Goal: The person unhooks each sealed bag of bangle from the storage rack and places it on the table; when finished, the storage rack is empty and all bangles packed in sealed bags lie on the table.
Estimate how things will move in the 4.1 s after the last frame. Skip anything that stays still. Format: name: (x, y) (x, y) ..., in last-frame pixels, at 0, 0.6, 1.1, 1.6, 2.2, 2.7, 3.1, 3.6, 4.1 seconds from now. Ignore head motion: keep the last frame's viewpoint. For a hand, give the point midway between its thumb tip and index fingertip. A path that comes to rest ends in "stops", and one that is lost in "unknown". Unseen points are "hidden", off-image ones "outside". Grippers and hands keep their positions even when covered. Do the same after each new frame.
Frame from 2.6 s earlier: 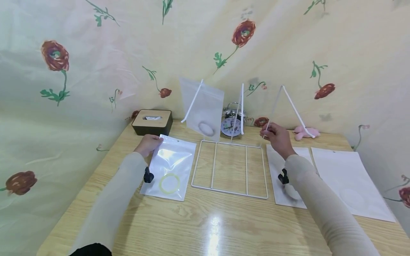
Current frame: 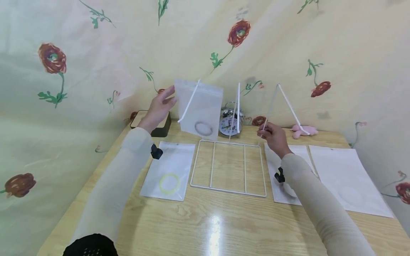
sealed bag with purple bangle: (199, 110) (198, 110) (197, 112) (193, 124) (187, 133) (183, 139) (179, 149) (167, 152) (125, 175)
left hand: (182, 91) (184, 88) (183, 97) (178, 102) (171, 111) (165, 117) (160, 120) (146, 126) (108, 148)

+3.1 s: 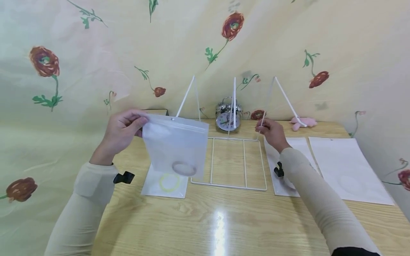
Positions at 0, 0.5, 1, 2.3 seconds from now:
sealed bag with purple bangle: (176, 147) (165, 151) (124, 175) hidden
left hand: (155, 119) (141, 126) (105, 149) unknown

